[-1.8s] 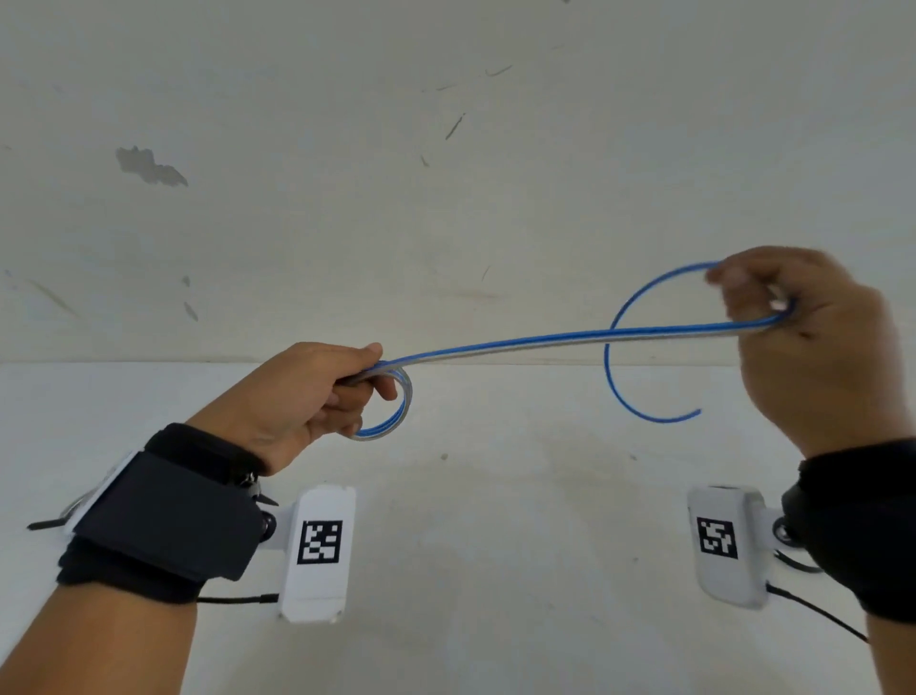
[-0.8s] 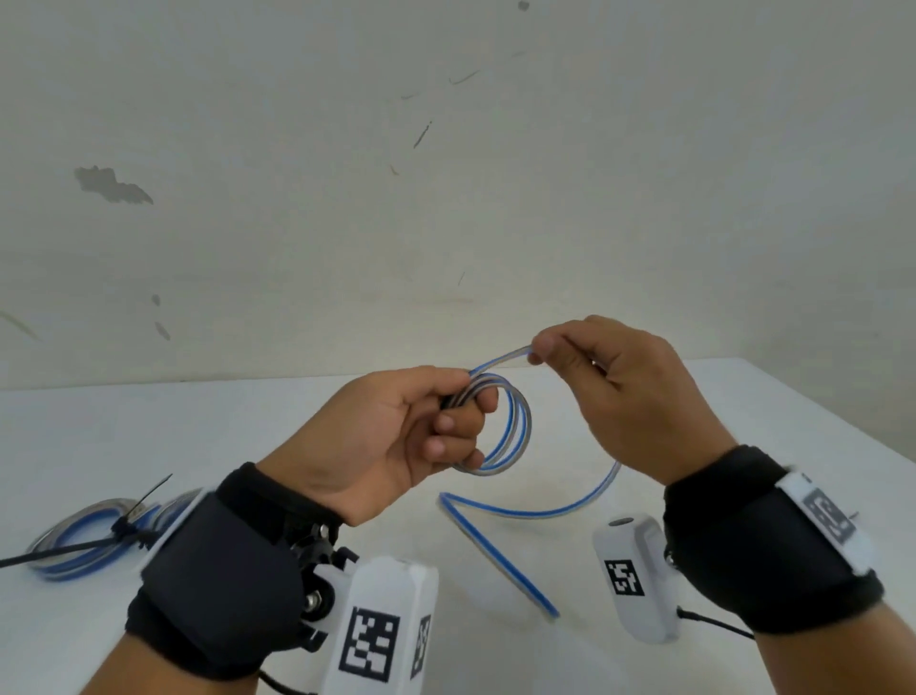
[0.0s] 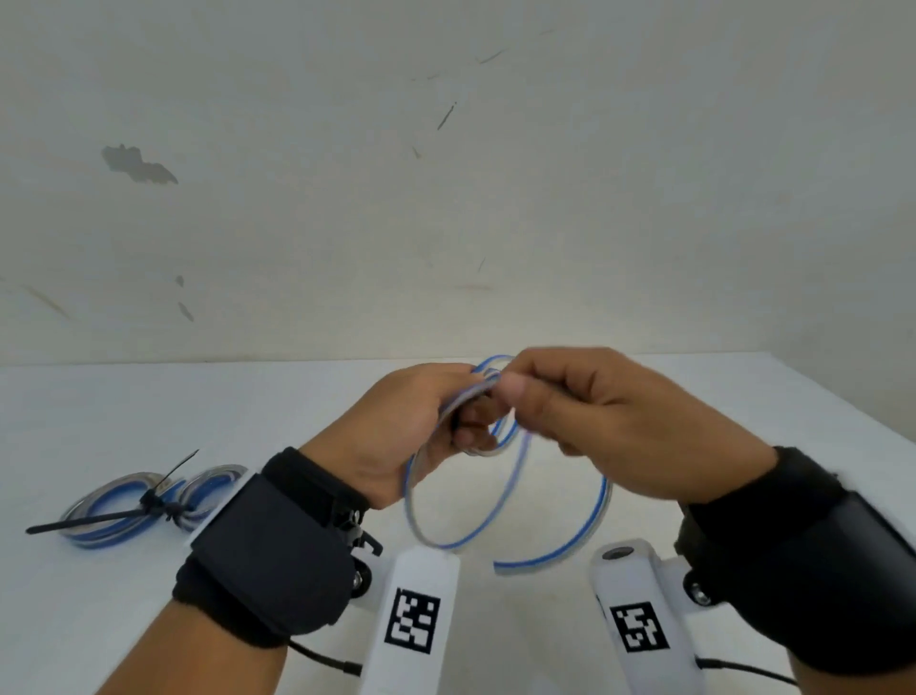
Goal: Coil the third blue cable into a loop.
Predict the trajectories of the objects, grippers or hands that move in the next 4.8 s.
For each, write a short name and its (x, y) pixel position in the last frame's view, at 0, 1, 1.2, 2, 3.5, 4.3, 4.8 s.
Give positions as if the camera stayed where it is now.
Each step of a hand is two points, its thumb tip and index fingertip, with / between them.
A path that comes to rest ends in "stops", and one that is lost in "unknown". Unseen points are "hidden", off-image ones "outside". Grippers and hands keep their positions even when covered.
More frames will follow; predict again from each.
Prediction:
blue and grey cable: (494, 437) (505, 419) (517, 451) (381, 347) (524, 440) (460, 379) (445, 372)
left hand: (488, 377)/(505, 393) (469, 348)/(476, 402) (501, 367)/(504, 425) (332, 313)/(349, 329) (497, 344)/(509, 411) (429, 312)/(441, 358) (394, 314)/(443, 354)
right hand: (498, 376)/(495, 418) (617, 335)/(617, 326) (548, 363)/(539, 376) (676, 346)/(667, 349) (543, 361)/(552, 393) (632, 376)/(598, 390) (478, 422)/(466, 418)

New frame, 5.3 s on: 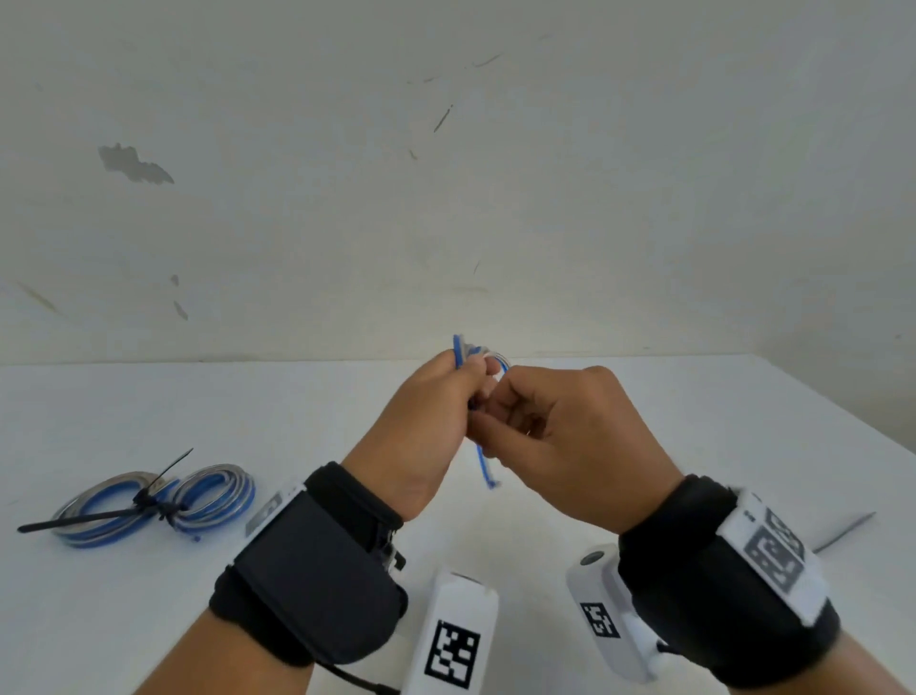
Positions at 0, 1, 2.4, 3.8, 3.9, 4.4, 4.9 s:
blue and grey cable: (477, 365) (465, 375) (498, 389) (500, 395) (499, 393) (483, 375) (463, 361)
left hand: (476, 358)/(505, 381) (448, 331)/(471, 359) (478, 311)/(486, 378) (502, 342)/(515, 376) (508, 347)/(515, 375) (489, 319)/(479, 369) (450, 308)/(446, 361)
right hand: (468, 416)/(494, 433) (455, 478)/(459, 485) (565, 345)/(591, 374) (533, 342)/(514, 365) (536, 338)/(527, 363) (550, 328)/(554, 369) (507, 366)/(521, 374)

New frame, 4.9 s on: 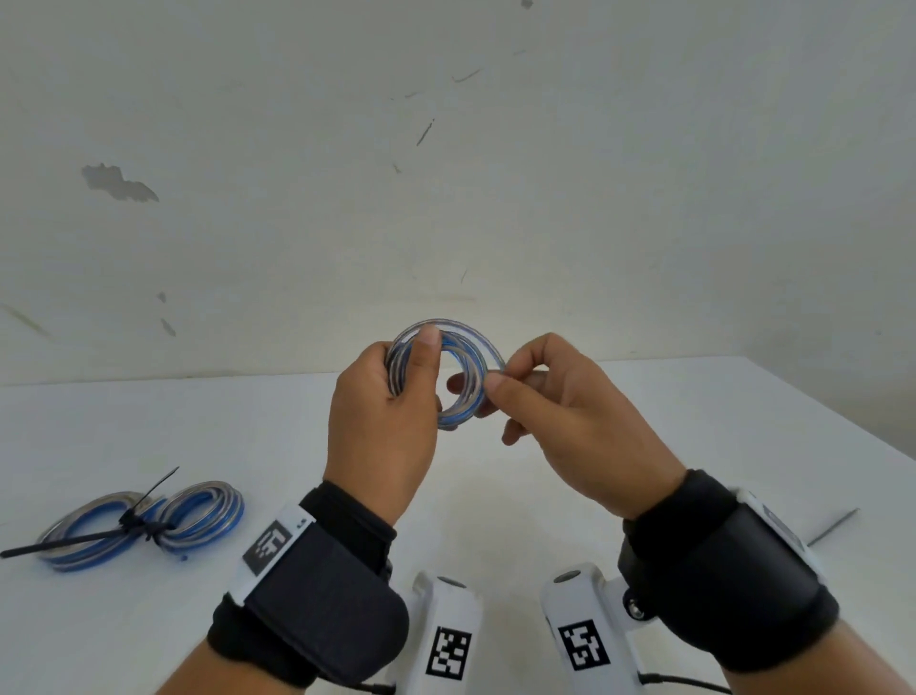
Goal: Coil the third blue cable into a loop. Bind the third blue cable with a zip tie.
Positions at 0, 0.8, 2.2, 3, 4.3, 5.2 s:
blue and grey cable: (447, 373) (487, 412) (491, 444) (487, 420) (552, 466) (476, 419)
black zip tie: (830, 529) (830, 529) (830, 529) (830, 529) (750, 535) (526, 430)
left hand: (432, 320)/(430, 373) (497, 363)/(480, 400) (482, 375)/(507, 406) (469, 360)/(511, 372) (536, 393)/(544, 409) (450, 366)/(456, 382)
right hand: (490, 376)/(504, 384) (513, 349)/(505, 379) (494, 368)/(467, 366) (501, 361)/(464, 361) (759, 546)/(759, 520) (567, 422)/(568, 423)

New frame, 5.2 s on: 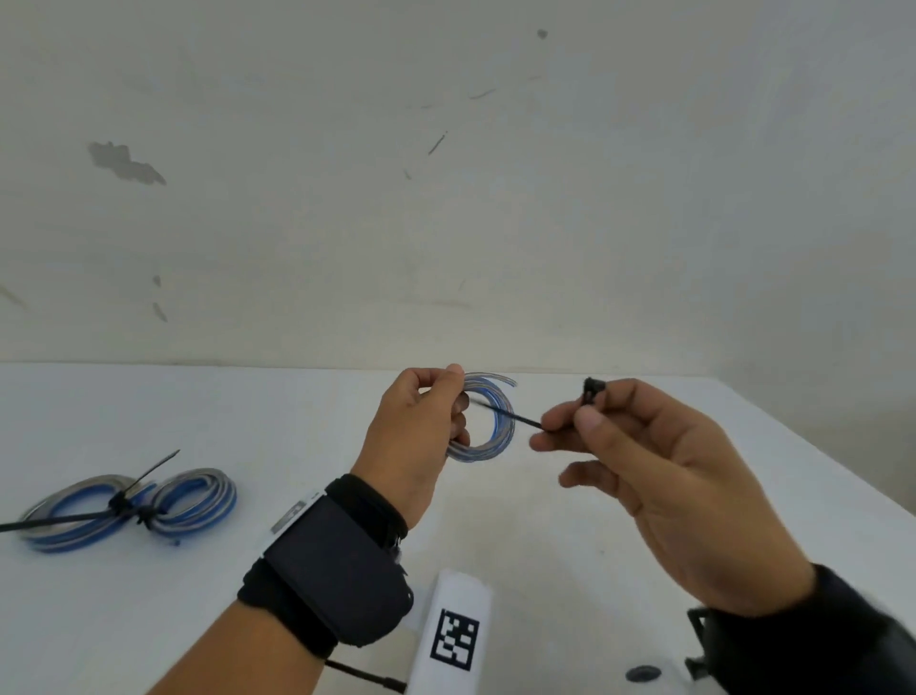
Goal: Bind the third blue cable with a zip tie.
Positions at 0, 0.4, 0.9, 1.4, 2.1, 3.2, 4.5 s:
blue and grey cable: (481, 417) (503, 440) (540, 484) (536, 491) (555, 520) (564, 560) (219, 523)
black zip tie: (541, 424) (518, 426) (576, 456) (558, 456) (585, 477) (594, 464) (191, 491)
left hand: (459, 365)/(463, 381) (484, 388)/(506, 405) (541, 421)/(573, 412) (542, 423)/(574, 432) (567, 455)/(587, 455) (575, 482)/(585, 516) (175, 546)/(188, 518)
right hand: (581, 417)/(576, 421) (545, 436)/(529, 428) (591, 421)/(584, 411) (560, 443)/(561, 434) (587, 424)/(579, 432) (587, 423)/(577, 434) (256, 501)/(263, 506)

